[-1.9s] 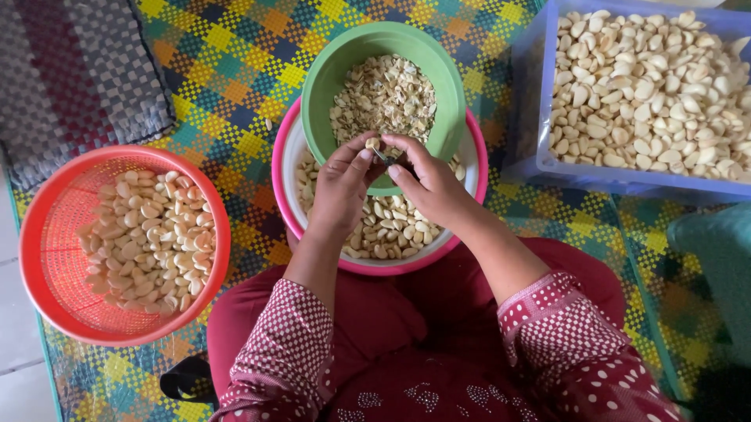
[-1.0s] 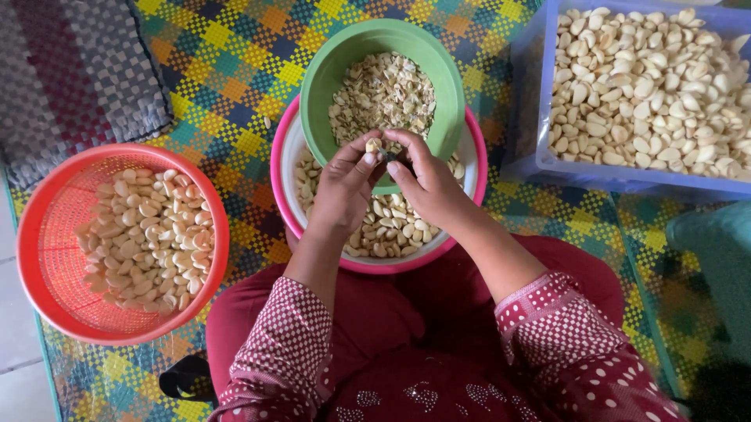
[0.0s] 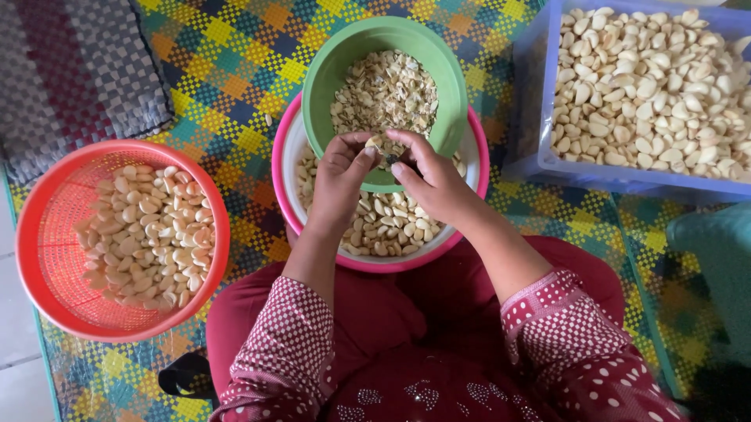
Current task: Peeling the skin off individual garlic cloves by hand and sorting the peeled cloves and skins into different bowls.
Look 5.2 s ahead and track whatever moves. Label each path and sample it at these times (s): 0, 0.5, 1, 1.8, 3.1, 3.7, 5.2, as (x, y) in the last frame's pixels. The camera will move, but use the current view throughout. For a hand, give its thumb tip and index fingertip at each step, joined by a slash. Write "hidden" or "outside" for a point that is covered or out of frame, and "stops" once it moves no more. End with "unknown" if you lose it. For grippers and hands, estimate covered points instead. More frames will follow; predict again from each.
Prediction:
small black and red snips: (393, 161) (391, 164) (391, 165) (405, 148) (412, 148) (413, 150) (472, 153)
left hand: (369, 153)/(368, 135) (360, 146)/(370, 134) (362, 146)/(375, 137) (363, 150)/(375, 140) (370, 167)/(369, 131) (373, 168)/(366, 127) (249, 217)/(250, 196)
right hand: (395, 168)/(385, 135) (392, 166)/(380, 136) (392, 170)/(377, 140) (407, 159)/(393, 129) (416, 157)/(410, 113) (413, 159)/(408, 112) (471, 125)/(462, 110)

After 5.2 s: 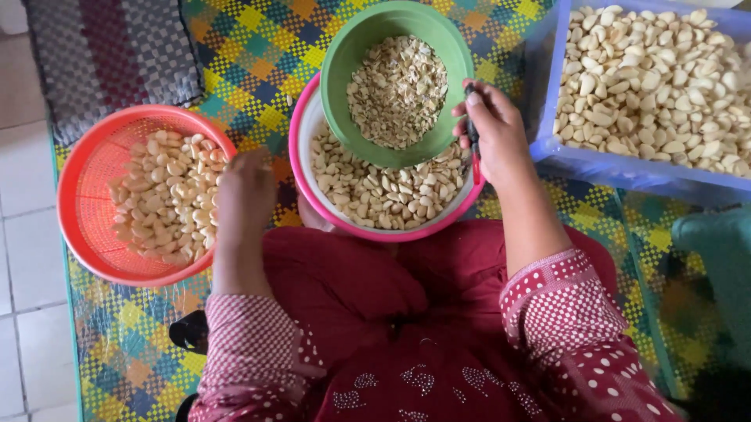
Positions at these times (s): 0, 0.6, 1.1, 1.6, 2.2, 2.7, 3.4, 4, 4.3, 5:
small black and red snips: (472, 123) (527, 161) (483, 166) (422, 124) (401, 123) (403, 120) (401, 122) (397, 119) (408, 113) (401, 118)
pale garlic clove: hidden hidden (360, 139) (384, 113) (381, 114) (389, 117) (383, 110) (384, 111) (390, 111) (382, 106)
left hand: (266, 174)/(269, 155) (354, 195)/(358, 191) (354, 144)/(357, 125) (387, 119)/(387, 104) (387, 117)/(386, 106) (393, 121)/(391, 110) (384, 114)/(383, 100) (382, 115)/(383, 105) (386, 116)/(384, 103) (380, 117)/(378, 93)
right hand: (471, 94)/(464, 83) (549, 128)/(525, 115) (491, 133)/(471, 126) (425, 129)/(418, 109) (403, 134)/(395, 108) (404, 128)/(395, 105) (402, 131)/(397, 104) (399, 127)/(392, 101) (410, 120)/(402, 101) (402, 122)/(395, 90)

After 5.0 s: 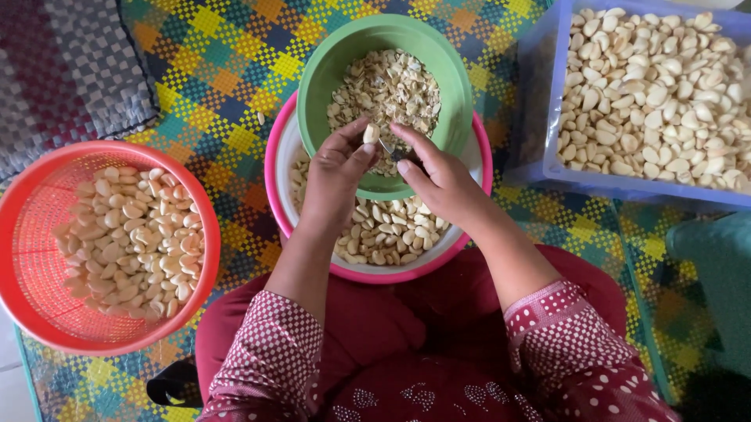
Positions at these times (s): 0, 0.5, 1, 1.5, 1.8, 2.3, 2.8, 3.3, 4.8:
small black and red snips: (397, 155) (394, 161) (392, 160) (395, 155) (395, 154) (388, 162) (387, 159) (392, 161) (417, 145)
left hand: (369, 148)/(365, 119) (372, 152)/(368, 122) (372, 153)/(369, 121) (372, 154)/(370, 124) (368, 148)/(367, 124) (353, 138)/(365, 125) (359, 141)/(368, 121) (357, 141)/(374, 131) (366, 148)/(353, 113)
right hand: (397, 161)/(387, 123) (401, 173)/(390, 129) (399, 167)/(388, 125) (402, 168)/(395, 124) (402, 166)/(396, 122) (393, 173)/(386, 133) (395, 171)/(382, 133) (395, 168)/(379, 134) (399, 157)/(402, 141)

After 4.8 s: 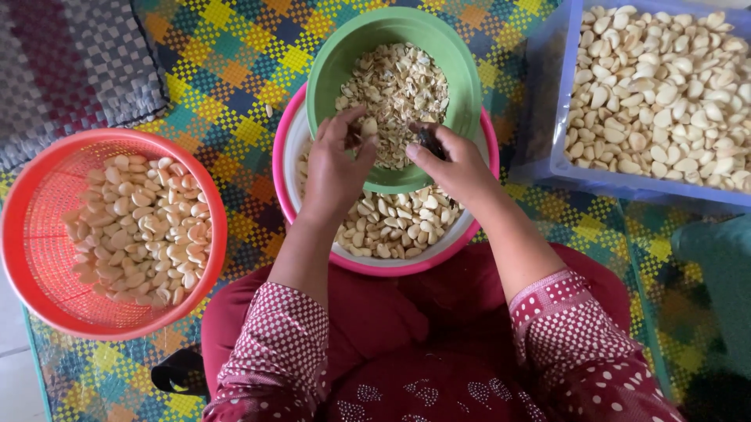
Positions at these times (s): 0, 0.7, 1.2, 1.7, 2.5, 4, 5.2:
small black and red snips: (427, 140) (423, 124) (408, 143) (406, 143) (412, 134) (443, 116) (407, 151)
pale garlic clove: (368, 127) (378, 129) (387, 130) (390, 133) (383, 127) hidden hidden
left hand: (376, 141)/(364, 106) (383, 143)/(374, 114) (391, 145)/(386, 122) (390, 149)/(386, 132) (386, 141)/(380, 119) (337, 221)/(343, 215) (374, 147)/(369, 112)
right hand: (409, 151)/(411, 136) (420, 131)/(411, 114) (417, 149)/(405, 125) (412, 147)/(402, 125) (419, 138)/(413, 116) (446, 121)/(439, 90) (410, 161)/(401, 129)

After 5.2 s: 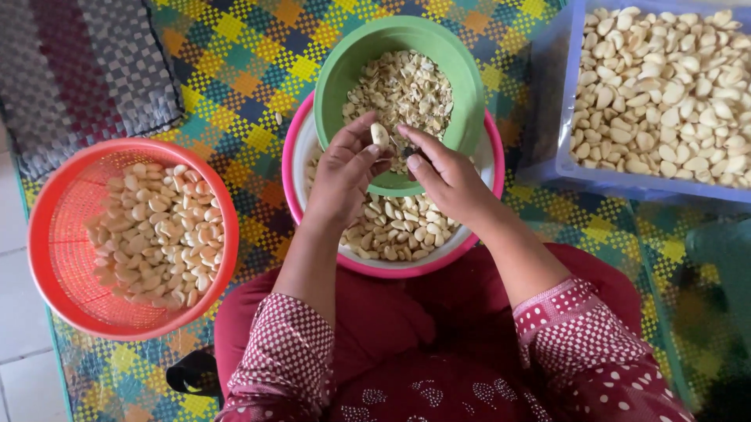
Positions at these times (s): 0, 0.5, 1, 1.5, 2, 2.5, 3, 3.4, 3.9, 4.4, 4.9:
small black and red snips: (410, 152) (403, 162) (402, 162) (401, 162) (400, 165) (404, 151) (401, 162) (400, 168) (401, 166) (400, 165) (402, 156)
pale garlic clove: (379, 135) (387, 140) (388, 144) (389, 148) (388, 155) (385, 141) (379, 142) (381, 152) (384, 152) (385, 154) (385, 143)
left hand: (377, 150)/(372, 114) (386, 157)/(381, 122) (389, 160)/(386, 127) (388, 166)/(387, 135) (383, 166)/(386, 145) (390, 153)/(390, 124) (366, 139)/(373, 120) (369, 143)/(379, 126) (375, 161)/(383, 133) (374, 159)/(385, 134) (377, 147)/(387, 123)
right hand: (413, 163)/(403, 131) (406, 171)/(396, 134) (407, 171)/(395, 138) (406, 171)/(394, 143) (409, 170)/(396, 147) (406, 162)/(403, 137) (405, 169)/(393, 136) (406, 178)/(392, 143) (407, 173)/(392, 143) (407, 173)/(394, 150) (406, 165)/(395, 141)

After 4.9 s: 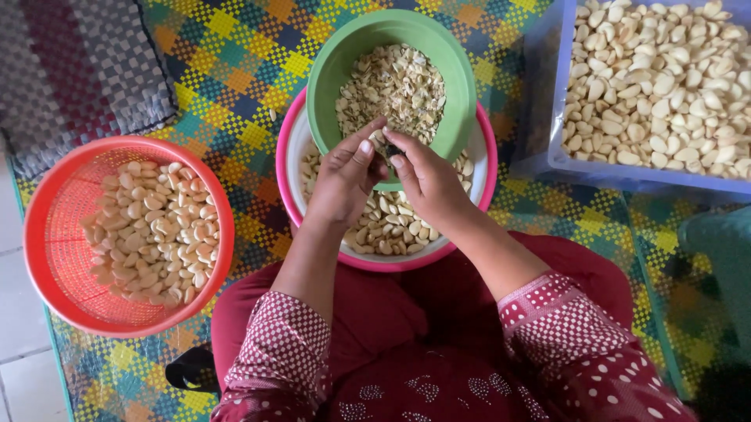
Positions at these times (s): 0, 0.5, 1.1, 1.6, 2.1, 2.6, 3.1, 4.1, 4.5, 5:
small black and red snips: (393, 151) (399, 138) (393, 153) (392, 151) (388, 163) (390, 161) (391, 158) (392, 155) (396, 145) (417, 135)
left hand: (369, 143)/(378, 119) (371, 143)/(379, 119) (349, 129)/(367, 116) (355, 130)/(370, 115) (354, 128)/(372, 142) (356, 131)/(375, 141) (353, 130)/(372, 158) (368, 150)/(378, 130) (368, 143)/(381, 121) (377, 155)/(378, 115)
right hand: (397, 160)/(386, 136) (408, 145)/(398, 124) (393, 156)/(382, 124) (392, 156)/(379, 125) (390, 169)/(373, 142) (395, 167)/(377, 141) (397, 166)/(381, 145) (402, 165)/(381, 133) (408, 147)/(390, 121) (419, 138)/(417, 103)

